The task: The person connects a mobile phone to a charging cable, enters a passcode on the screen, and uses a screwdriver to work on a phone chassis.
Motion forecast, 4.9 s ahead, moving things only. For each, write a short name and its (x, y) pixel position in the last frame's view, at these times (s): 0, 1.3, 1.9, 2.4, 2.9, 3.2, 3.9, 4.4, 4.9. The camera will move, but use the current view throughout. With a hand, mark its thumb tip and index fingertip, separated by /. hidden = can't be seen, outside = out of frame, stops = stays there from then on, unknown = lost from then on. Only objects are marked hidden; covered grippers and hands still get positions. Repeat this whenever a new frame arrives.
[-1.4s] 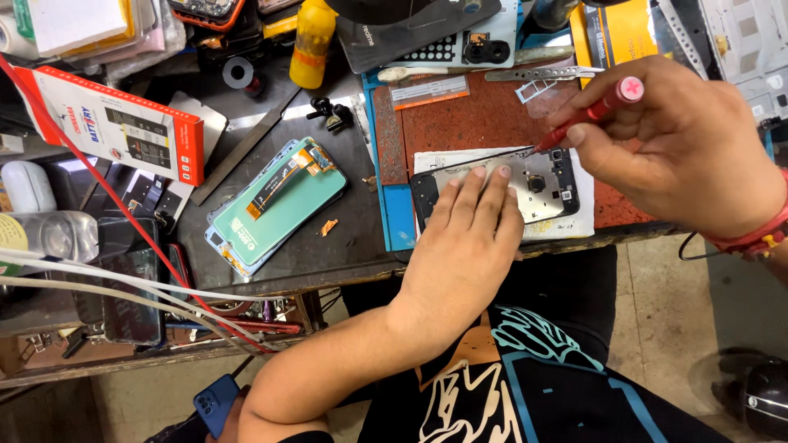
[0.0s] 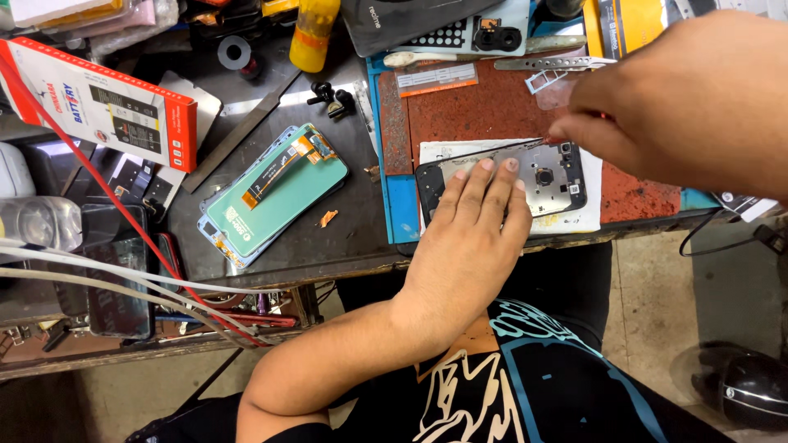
red precision screwdriver: (579, 124) (614, 114) (613, 121) (600, 122) (555, 97) (546, 93) (634, 105) (627, 106) (620, 106)
left hand: (504, 231)/(511, 185) (503, 229)/(509, 185) (504, 232)/(510, 186) (500, 231)/(507, 185) (503, 186)/(494, 146) (492, 122)/(484, 116) (514, 223)/(514, 182) (504, 233)/(506, 178) (502, 234)/(503, 177)
right hand: (581, 140)/(598, 116) (607, 127)/(621, 117) (611, 124)/(597, 120) (615, 123)/(614, 120) (557, 113)/(554, 97) (550, 112)/(539, 93) (622, 119)/(646, 111) (608, 144)/(610, 98) (622, 123)/(638, 100)

